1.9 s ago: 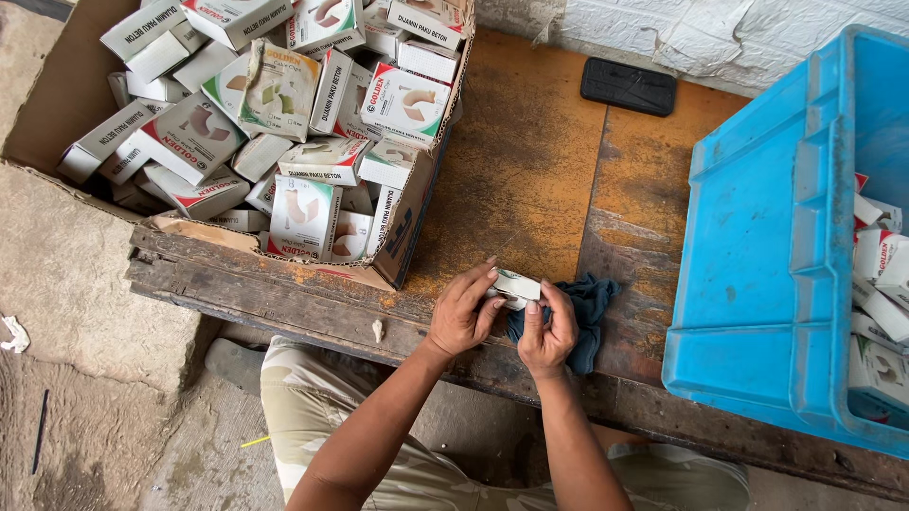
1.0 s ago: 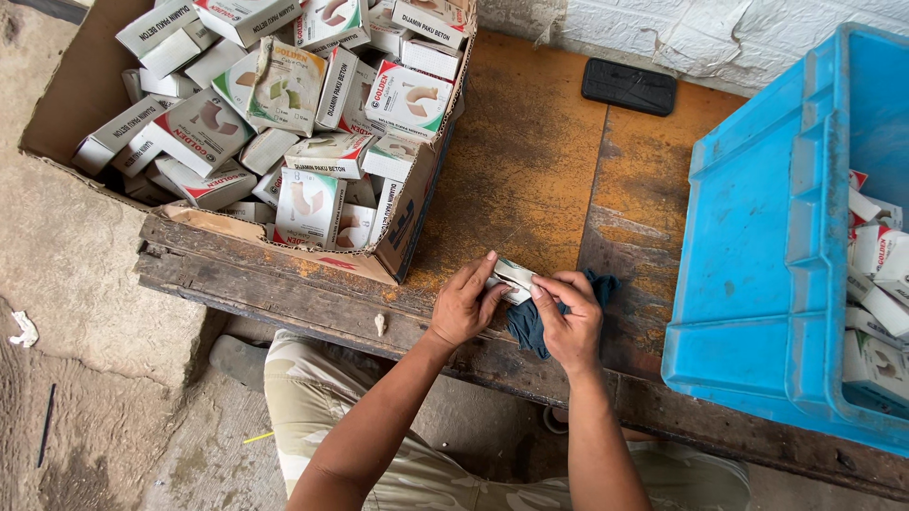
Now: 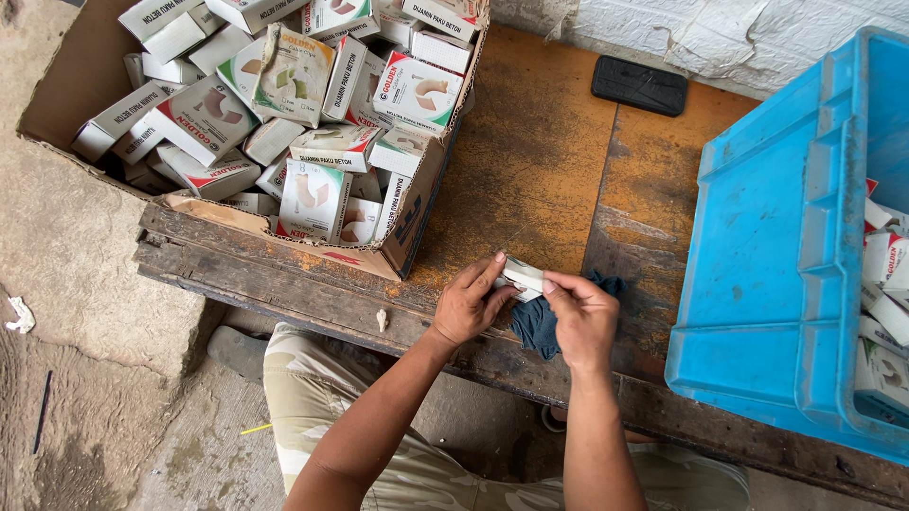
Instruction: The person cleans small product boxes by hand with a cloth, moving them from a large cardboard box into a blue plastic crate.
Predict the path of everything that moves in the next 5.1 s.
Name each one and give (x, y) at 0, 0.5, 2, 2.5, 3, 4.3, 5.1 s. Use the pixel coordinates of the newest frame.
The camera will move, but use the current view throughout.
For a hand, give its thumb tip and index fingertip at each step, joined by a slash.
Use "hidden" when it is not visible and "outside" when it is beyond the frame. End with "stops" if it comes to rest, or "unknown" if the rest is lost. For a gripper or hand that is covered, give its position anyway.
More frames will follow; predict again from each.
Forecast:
dark blue cloth: (551, 318) (551, 318) (551, 318) (573, 290) (588, 253) stops
left hand: (513, 290)/(504, 255) (515, 291)/(512, 259) (517, 291)/(519, 263) (507, 282)/(505, 260) (507, 277)/(501, 247) (516, 286)/(499, 243) (501, 269)/(492, 246)
right hand: (542, 282)/(543, 269) (548, 276)/(546, 270) (526, 288)/(533, 282) (548, 305)/(567, 268) (559, 296)/(562, 260) (513, 292)/(537, 274) (522, 305)/(526, 276)

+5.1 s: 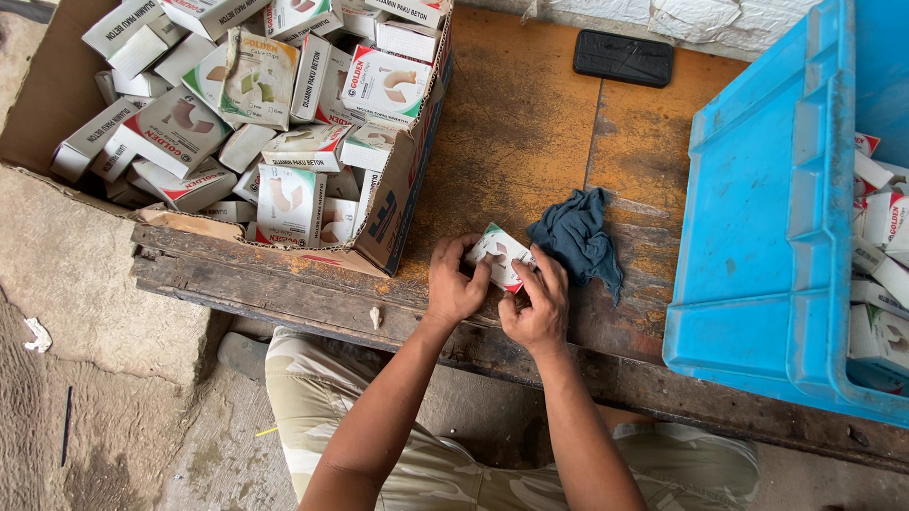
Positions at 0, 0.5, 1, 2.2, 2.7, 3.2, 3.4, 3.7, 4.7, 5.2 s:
small white product box, worn: (501, 257) (503, 262) (503, 260) (503, 260) (504, 259) (505, 259) (504, 259) (503, 263) (523, 278) (549, 278)
left hand: (489, 259)/(478, 236) (500, 290)/(485, 241) (500, 292)/(487, 243) (502, 288)/(479, 244) (502, 286)/(478, 244) (501, 285)/(478, 246) (500, 284)/(478, 246) (498, 287)/(477, 247) (514, 306)/(490, 261) (539, 306)/(516, 257)
right hand: (512, 294)/(512, 263) (529, 289)/(515, 262) (515, 288)/(518, 265) (519, 272)/(525, 262) (520, 269)/(528, 256) (521, 270)/(527, 257) (518, 272)/(524, 259) (509, 279)/(522, 261) (526, 302)/(542, 279) (553, 304)/(570, 280)

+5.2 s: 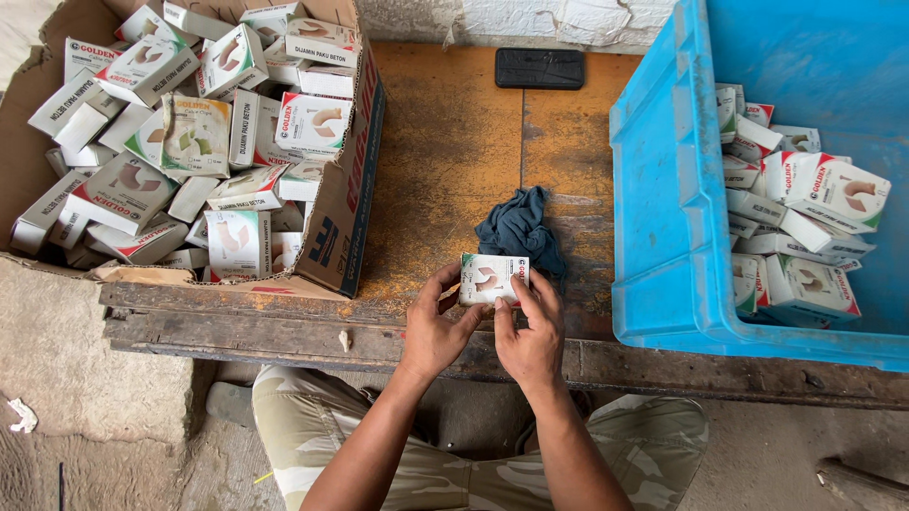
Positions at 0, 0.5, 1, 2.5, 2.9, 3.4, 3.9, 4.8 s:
small white product box, worn: (494, 280) (509, 267) (629, 162) outside outside (823, 68) (739, 103) (706, 118)
left hand: (489, 307)/(460, 265) (503, 294)/(475, 252) (610, 201)/(572, 134) outside outside (842, 8)/(783, 28) (768, 45)/(702, 76) (730, 140)/(701, 120)
right hand: (502, 303)/(513, 278) (517, 288)/(529, 264) (648, 190)/(678, 150) outside outside (825, 114)/(830, 87) (746, 137)/(734, 121) (747, 140)/(755, 125)

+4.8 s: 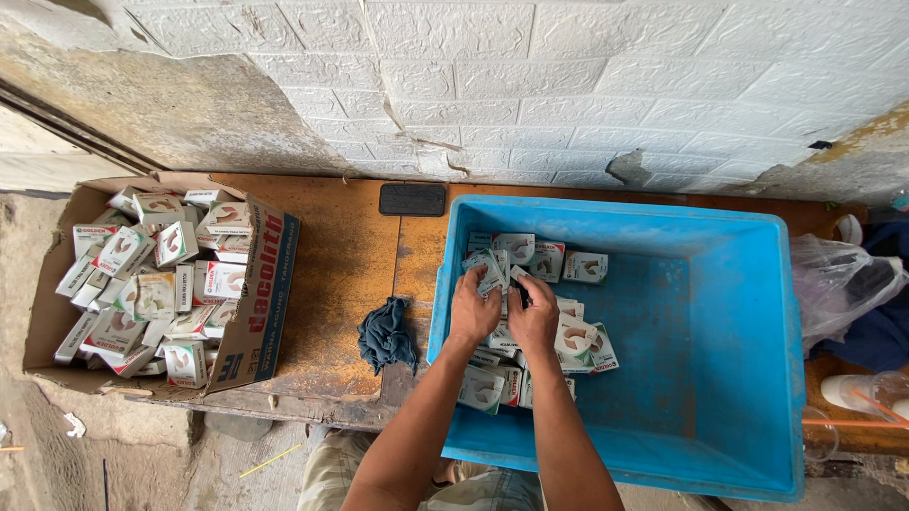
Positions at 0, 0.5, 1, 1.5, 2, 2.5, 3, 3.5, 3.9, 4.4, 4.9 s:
small white product box, worn: (489, 270) (481, 272) (473, 281) (473, 281) (473, 281) hidden hidden hidden hidden hidden hidden
small white product box, red and green corners: (185, 362) (185, 362) (185, 362) (185, 362) (185, 362) hidden hidden hidden (204, 345) (187, 350) (176, 351)
left hand: (497, 291)/(487, 270) (490, 294)/(485, 275) (410, 322)/(402, 314) (308, 332)/(295, 319) (194, 343)/(184, 335) (115, 347)/(107, 342) (155, 346)/(143, 337) (185, 356)/(171, 336) (205, 363)/(189, 340) (185, 373)/(174, 337) (180, 379)/(151, 343)
right hand: (510, 290)/(517, 278) (513, 296)/(518, 286) (444, 318)/(450, 307) (343, 325)/(347, 313) (234, 324)/(236, 306) (152, 321)/(148, 300) (174, 330)/(169, 311) (190, 345)/(179, 325) (217, 356)/(219, 331) (204, 345)/(210, 332) (201, 339)/(204, 319)

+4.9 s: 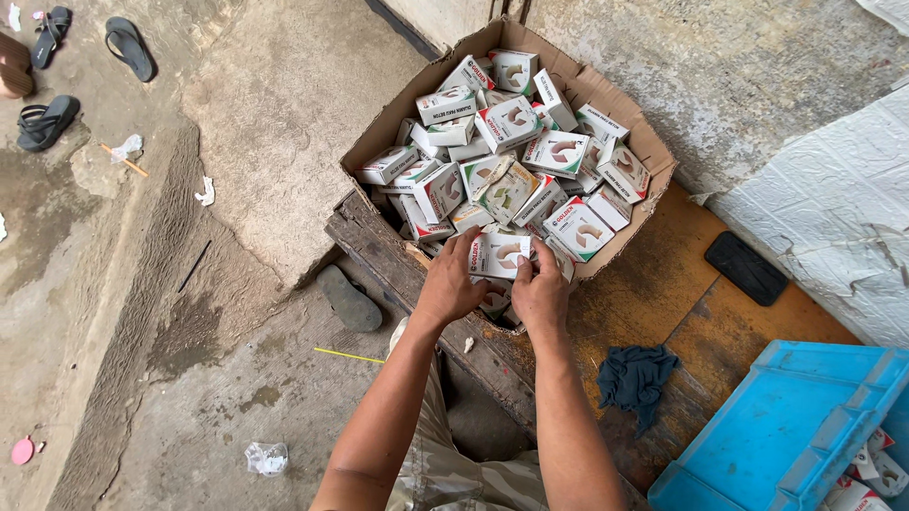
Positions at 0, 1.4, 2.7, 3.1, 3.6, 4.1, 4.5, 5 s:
dark blue cloth: (636, 380) (636, 380) (636, 380) (636, 380) (641, 361) (603, 395) (610, 385) (609, 378)
small white product box, red and green corners: (500, 255) (651, 361) (588, 371) stops
left hand: (483, 285)/(477, 227) (638, 384)/(634, 320) (570, 383)/(571, 343) (571, 380)/(572, 343) (563, 383)/(585, 340) (561, 386)/(585, 341) (562, 387)/(583, 347) (557, 384)/(579, 339)
right hand: (525, 261)/(533, 241) (666, 378)/(688, 364) (586, 385)/(604, 374) (583, 382)/(601, 372) (618, 377)/(635, 377) (578, 377)/(604, 379) (591, 370)/(622, 366) (572, 365)/(582, 353)

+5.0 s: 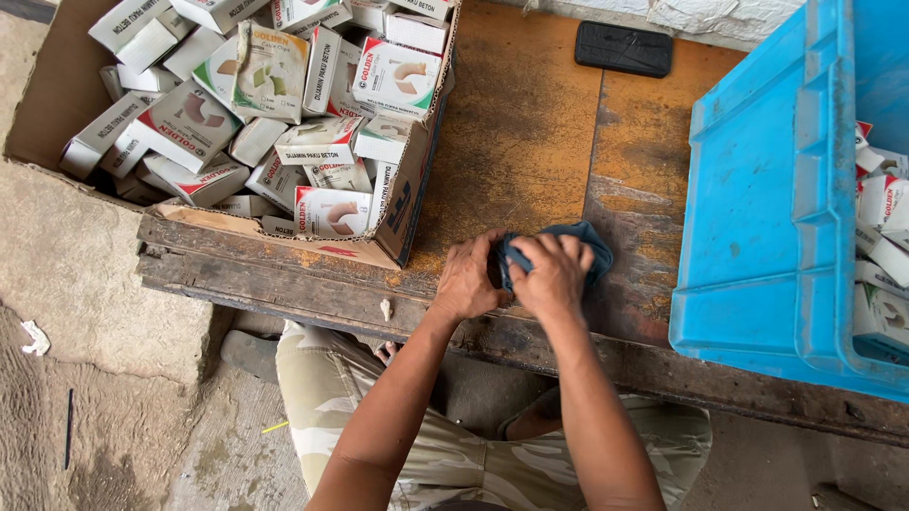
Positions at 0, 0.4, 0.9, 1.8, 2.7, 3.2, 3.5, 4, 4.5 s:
dark blue cloth: (557, 253) (567, 257) (607, 260) (585, 288) (579, 298) (558, 292) (562, 282) (557, 278) (559, 288)
right hand: (514, 267)/(516, 246) (532, 251)/(539, 234) (582, 267)/(614, 236) (544, 289)/(553, 262) (532, 299)/(534, 271) (541, 282)/(548, 258) (536, 275)/(543, 249) (531, 261)/(537, 239) (532, 281)/(531, 257)

